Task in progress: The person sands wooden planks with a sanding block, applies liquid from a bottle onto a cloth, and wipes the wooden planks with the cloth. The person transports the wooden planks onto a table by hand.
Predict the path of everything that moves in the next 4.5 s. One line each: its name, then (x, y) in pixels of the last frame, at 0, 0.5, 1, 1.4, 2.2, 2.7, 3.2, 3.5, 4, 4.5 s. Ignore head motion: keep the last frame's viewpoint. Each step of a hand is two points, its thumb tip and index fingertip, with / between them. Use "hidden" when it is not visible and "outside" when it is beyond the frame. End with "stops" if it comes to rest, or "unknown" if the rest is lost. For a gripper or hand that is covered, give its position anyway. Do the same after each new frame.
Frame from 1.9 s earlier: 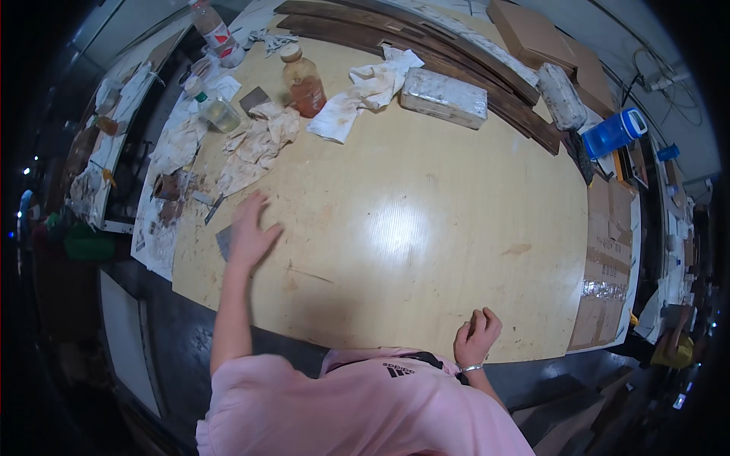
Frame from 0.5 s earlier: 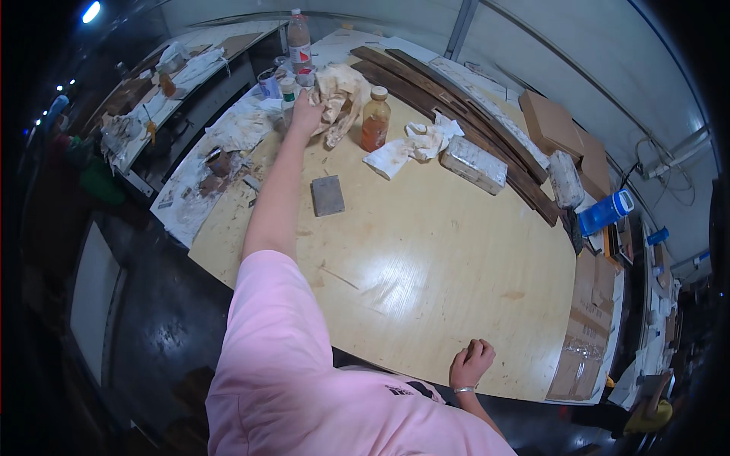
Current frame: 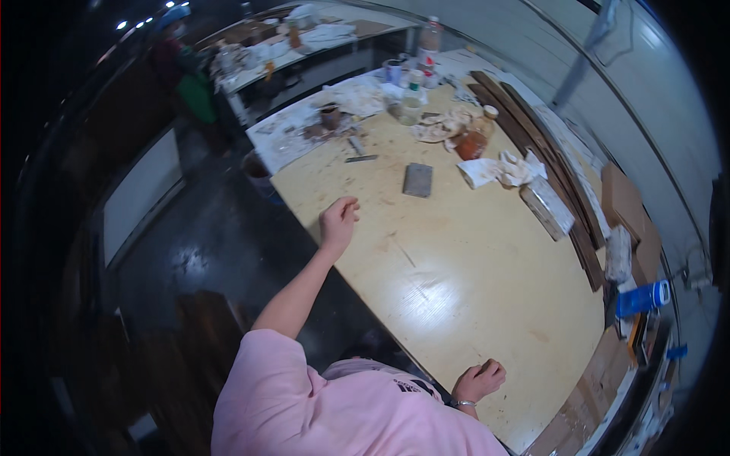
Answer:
left hand: (350, 208)/(354, 201) (278, 415)/(276, 413) (280, 417)/(283, 419) (261, 418)/(264, 418) (266, 427)/(268, 427) (245, 384)/(248, 385) (237, 368)/(239, 374) (238, 362)/(246, 371) stops
right hand: (479, 368)/(488, 362) (484, 358)/(495, 352) (491, 343)/(501, 336) (351, 344)/(353, 337) (258, 307)/(265, 305) (239, 304)/(243, 307) (249, 335)/(258, 344) (252, 344)/(261, 357) (247, 346)/(251, 357) (248, 362)/(252, 358)

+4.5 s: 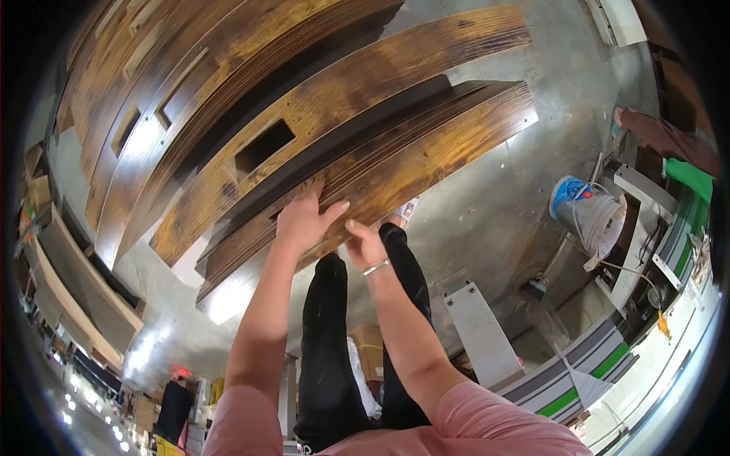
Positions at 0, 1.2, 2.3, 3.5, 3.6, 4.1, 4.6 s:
bunch of slotted wooden planks: (351, 209) (353, 269) outside outside outside outside outside
left hand: (344, 204)/(314, 184) (343, 292)/(330, 243) outside outside outside outside outside
right hand: (348, 223)/(351, 198) (351, 294)/(348, 258) outside outside outside outside outside

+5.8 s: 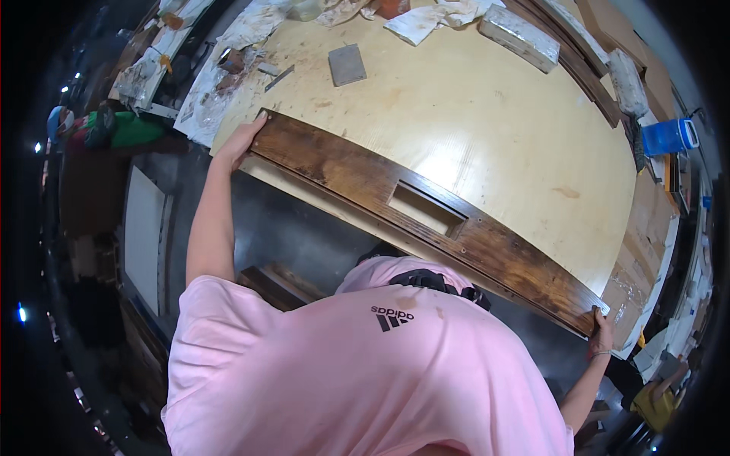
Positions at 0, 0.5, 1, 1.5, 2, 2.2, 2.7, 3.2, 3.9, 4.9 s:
bunch of slotted wooden planks: (431, 210) (407, 223) (421, 210) (419, 198) (418, 196) (399, 183) (392, 159) (330, 127) (330, 127) hidden
left hand: (265, 111)/(273, 126) (248, 121)/(256, 130) (255, 117)/(264, 130) (280, 178)/(278, 177) (316, 185)/(312, 171) (327, 179)/(320, 177) (327, 259)/(326, 251) (380, 356)/(378, 354) (335, 363)/(340, 360) (285, 346)/(281, 352)
right hand: (599, 309)/(596, 306) (586, 315)/(593, 304) (595, 304)/(594, 299) (520, 156)/(520, 134) (351, 169)/(355, 154) (369, 162)/(364, 148) (358, 130)/(365, 131) (323, 88)/(315, 71) (302, 309)/(303, 305) (305, 298)/(303, 293)

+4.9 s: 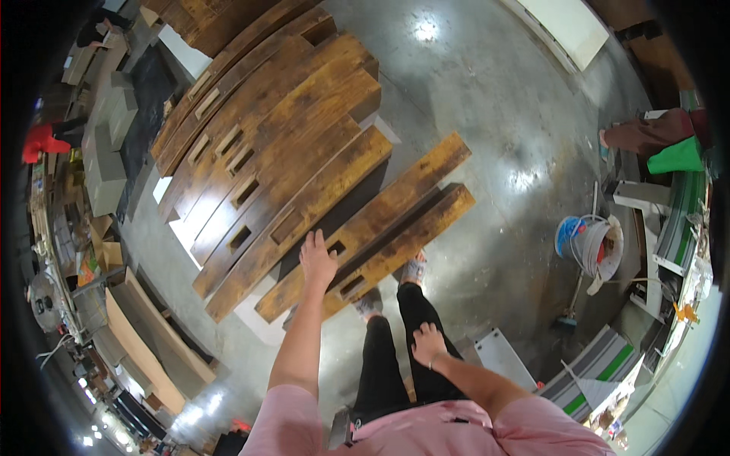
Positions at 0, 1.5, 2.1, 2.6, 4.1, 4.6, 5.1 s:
bunch of slotted wooden planks: (374, 269) (376, 270) (376, 278) (383, 280) (356, 418) outside outside
left hand: (333, 252)/(318, 230) (369, 281)/(354, 259) (376, 284)/(360, 259) (375, 285)/(359, 257) outside/(364, 432) outside outside
right hand: (414, 346)/(419, 338) (381, 275)/(386, 269) (380, 277)/(383, 265) (384, 283)/(383, 271) (362, 439)/(374, 402) outside outside

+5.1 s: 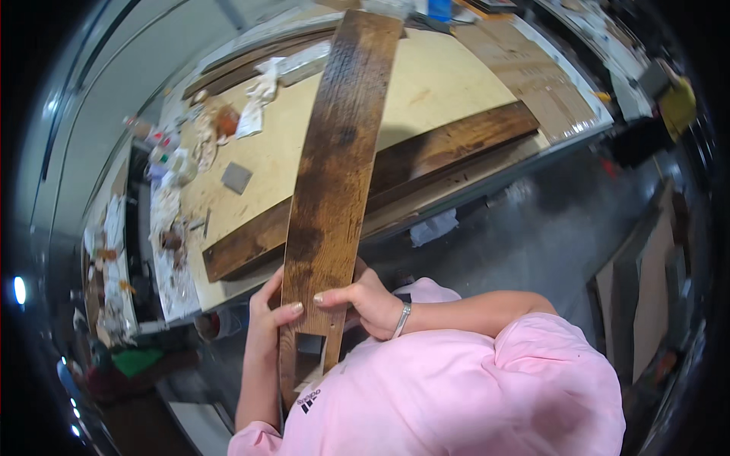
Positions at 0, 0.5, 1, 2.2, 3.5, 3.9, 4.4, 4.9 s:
bunch of slotted wooden planks: (382, 180) (382, 180) (382, 180) (382, 180) (382, 180) (365, 209) (349, 236) (354, 229)
bunch of slotted wooden planks: (313, 296) (323, 209) (347, 181) (342, 183) (342, 183) (342, 183) (352, 192) (364, 186)
left hand: (299, 313)/(295, 268) (311, 196)/(333, 184) (340, 161)/(353, 169) (370, 107)/(385, 129) (401, 66)/(411, 95) (152, 190)/(165, 197) (176, 274)/(189, 269) (181, 274)/(191, 269)
right hand: (319, 298)/(322, 263) (335, 205)/(336, 201) (359, 171)/(358, 179) (470, 173)/(448, 184) (558, 131)/(550, 130) (559, 134)/(553, 128) (560, 125)/(554, 124) (562, 125)/(555, 124)

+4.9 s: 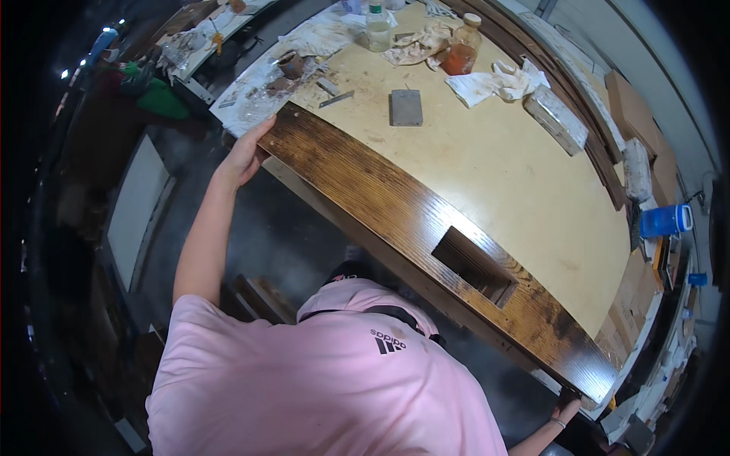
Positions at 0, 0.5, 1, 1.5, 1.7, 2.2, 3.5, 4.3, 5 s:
bunch of slotted wooden planks: (428, 291) (431, 286) (397, 256) (382, 245) (415, 251) hidden hidden (401, 274) (476, 309)
bunch of slotted wooden planks: (470, 264) (482, 260) (439, 228) (418, 220) (453, 238) (481, 283) (465, 273) (422, 226) (503, 282)
left hand: (269, 116)/(282, 118) (294, 178)/(296, 154) (308, 169)/(309, 140) (306, 166)/(316, 145) (307, 167)/(313, 145) (294, 123)/(312, 130) (272, 84)/(310, 100) (424, 132)/(437, 120) (573, 298)/(539, 297)
right hand: (577, 388)/(577, 380) (670, 328)/(667, 312) (342, 92)/(350, 120) (328, 98)/(350, 121) (357, 89)/(368, 118) (637, 384)/(625, 394) (605, 400)/(605, 391) (603, 378)/(602, 373) (589, 396)/(577, 386)

